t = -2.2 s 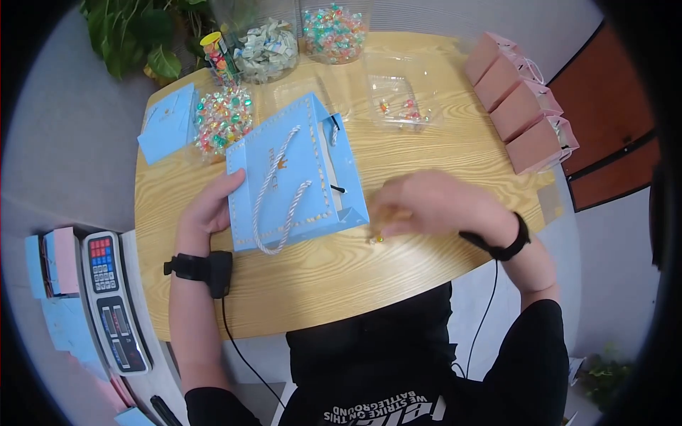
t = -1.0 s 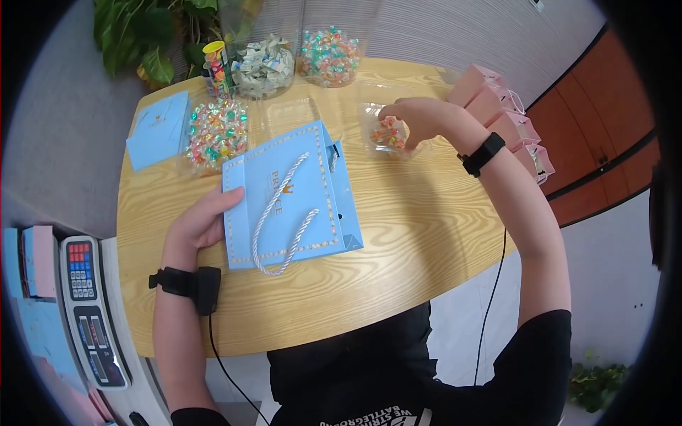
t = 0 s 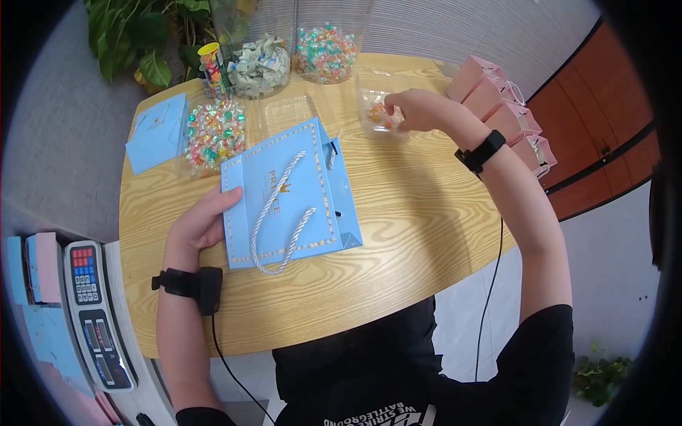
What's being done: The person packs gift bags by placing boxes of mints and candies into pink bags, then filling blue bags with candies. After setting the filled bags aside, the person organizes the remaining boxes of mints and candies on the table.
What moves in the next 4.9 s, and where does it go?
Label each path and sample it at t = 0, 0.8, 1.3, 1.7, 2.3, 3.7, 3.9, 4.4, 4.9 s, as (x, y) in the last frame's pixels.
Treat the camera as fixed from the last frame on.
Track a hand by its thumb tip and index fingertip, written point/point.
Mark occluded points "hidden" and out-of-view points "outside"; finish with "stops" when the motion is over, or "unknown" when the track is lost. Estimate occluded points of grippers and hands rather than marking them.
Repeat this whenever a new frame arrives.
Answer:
handful of orange and pink candies: (383, 114) (382, 118) (383, 118) (381, 118) (384, 117) (386, 113) (390, 119) (384, 127) (396, 104)
right hand: (399, 131)/(395, 113) (374, 134)/(364, 108) (377, 124)/(366, 102) (378, 119)/(370, 113) (381, 117)/(379, 112) (381, 119)/(379, 108) (388, 130)/(385, 121) (391, 138)/(382, 134) (394, 117)/(387, 109)

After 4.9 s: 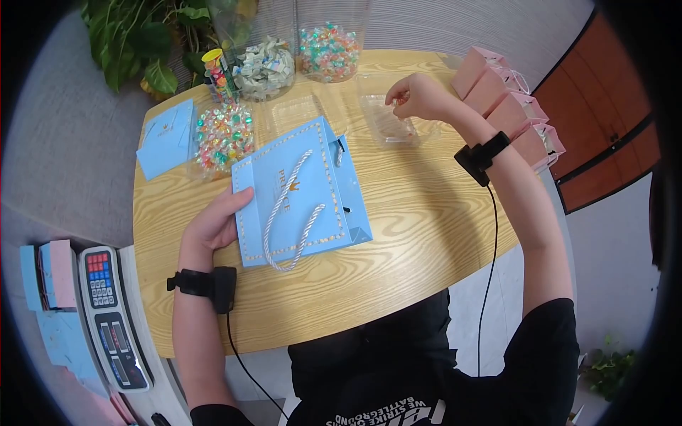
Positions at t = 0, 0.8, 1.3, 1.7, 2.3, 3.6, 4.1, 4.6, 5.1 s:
blue gift bag with rope handles: (298, 195) (298, 194) (288, 193) (287, 194) (293, 191) (294, 203) (290, 224) (158, 233) (184, 227)
handful of orange and pink candies: (401, 99) (401, 93) (324, 160) hidden hidden hidden hidden hidden hidden
right hand: (400, 112)/(392, 105) (394, 104)/(387, 95) (325, 171)/(309, 159) (300, 221)/(276, 204) (412, 134)/(409, 122) (309, 193)/(287, 173) (311, 257)/(279, 231) (270, 130)/(259, 101) (208, 156)/(205, 128)

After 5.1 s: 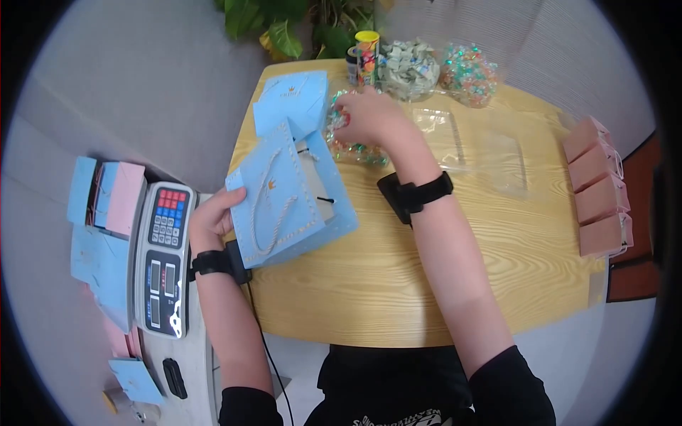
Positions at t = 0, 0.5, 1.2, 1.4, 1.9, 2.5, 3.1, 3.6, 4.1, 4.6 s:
blue gift bag with rope handles: (288, 196) (297, 193) (293, 186) (295, 184) (290, 184) (284, 194) (293, 189) stops
handful of green and shiny wrapped candies: hidden (340, 118) (351, 98) (361, 91) (316, 121) hidden hidden hidden hidden hidden
left hand: (240, 191)/(251, 182) (241, 175)/(260, 177) (242, 174)/(259, 175) (243, 174)/(259, 173) (235, 172)/(257, 171) (235, 176)/(258, 173) (239, 177)/(257, 175) stops
right hand: (342, 136)/(342, 107) (342, 130)/(346, 111) (350, 109)/(350, 92) (356, 103)/(356, 87) (320, 136)/(309, 124) (312, 189)/(303, 175) (348, 108)/(346, 93) (351, 142)/(347, 110) (350, 141)/(349, 124) (353, 136)/(353, 125)

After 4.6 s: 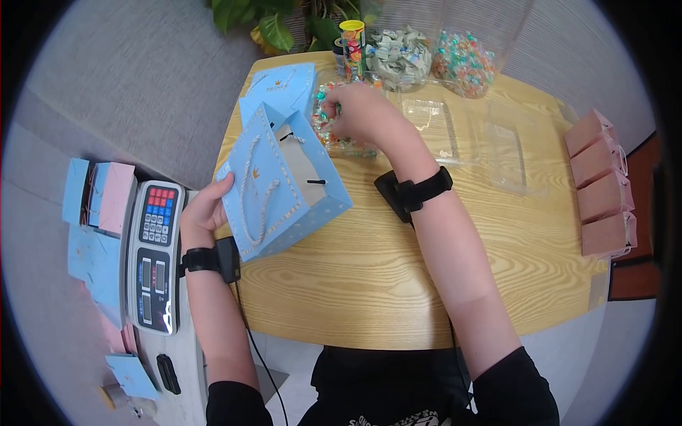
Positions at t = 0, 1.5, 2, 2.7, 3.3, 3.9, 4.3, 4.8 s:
handful of colorful wrapped candies: (332, 111) (276, 143) hidden hidden hidden hidden hidden hidden
handful of colorful wrapped candies: hidden hidden hidden hidden (331, 112) (341, 99) (344, 95) (314, 100)
green wrapped candy: hidden hidden hidden hidden hidden hidden (326, 104) (289, 106)
right hand: (339, 129)/(338, 118) (280, 171)/(266, 153) (321, 96)/(328, 69) (330, 138)/(331, 108) (339, 128)/(335, 105) (337, 114)/(337, 93) (339, 112)/(342, 92) (311, 125)/(301, 101)

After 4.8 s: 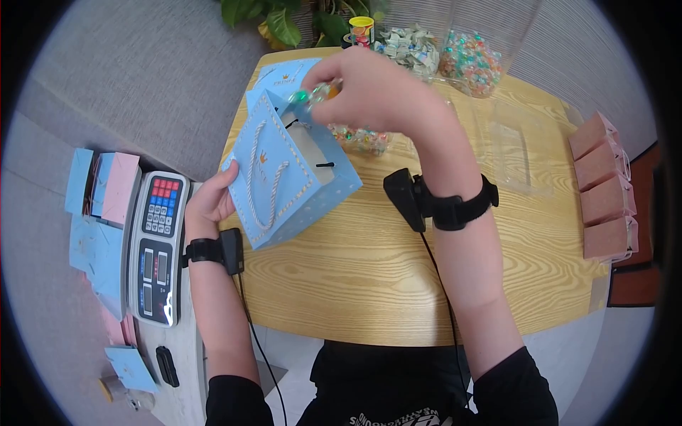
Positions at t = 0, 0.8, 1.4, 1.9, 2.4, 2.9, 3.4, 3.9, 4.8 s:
blue gift bag with rope handles: (288, 173) (292, 171) (294, 166) (293, 177) (300, 168) (299, 169) (300, 169) (302, 170) (297, 174)
green wrapped candy: (299, 98) (306, 330) (306, 330) (306, 330) (351, 274) (393, 214) hidden hidden hidden
handful of colorful wrapped candies: hidden hidden hidden hidden hidden hidden hidden (342, 110) (344, 70)
left hand: (228, 162)/(254, 160) (244, 159)/(257, 160) stops
right hand: (321, 117)/(311, 93) (306, 139)/(298, 142) (322, 78)/(323, 71) (326, 255)/(323, 246) (316, 340)/(309, 328) (403, 220)/(406, 211) (353, 106)/(344, 89) (345, 137)/(330, 109) (343, 87)/(341, 71)

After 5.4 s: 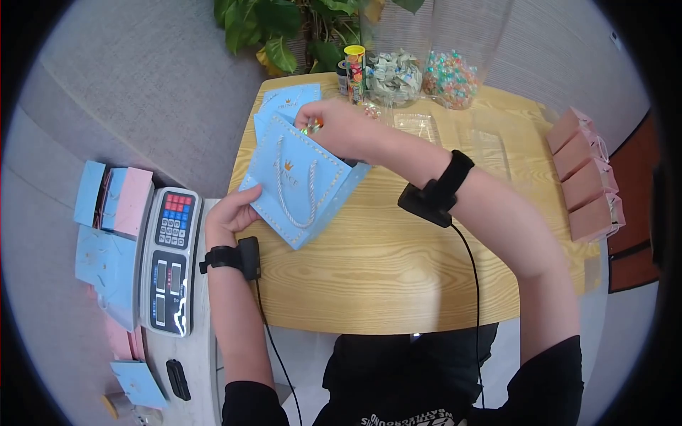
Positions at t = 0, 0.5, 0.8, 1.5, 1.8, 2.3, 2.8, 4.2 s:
blue gift bag with rope handles: (303, 179) (301, 186) (273, 224) (307, 194) (312, 192) (314, 192) (314, 196) (485, 224)
handful of colorful wrapped candies: (311, 126) (331, 126) hidden hidden hidden hidden hidden hidden
handful of colorful wrapped candies: hidden hidden hidden hidden (344, 126) (349, 109) (314, 132) hidden
left hand: (255, 185)/(268, 177) (252, 185)/(268, 176) (247, 186)/(262, 176) (261, 210)/(274, 178) (262, 205)/(277, 177) (262, 196)/(279, 176) (262, 194)/(280, 181) (460, 236)/(445, 196)
right hand: (299, 145)/(301, 134) (319, 140)/(310, 128) (351, 108)/(351, 102) (352, 155)/(334, 115) (355, 142)/(344, 124) (348, 118)/(346, 109) (311, 149)/(306, 136) (522, 237)/(517, 179)

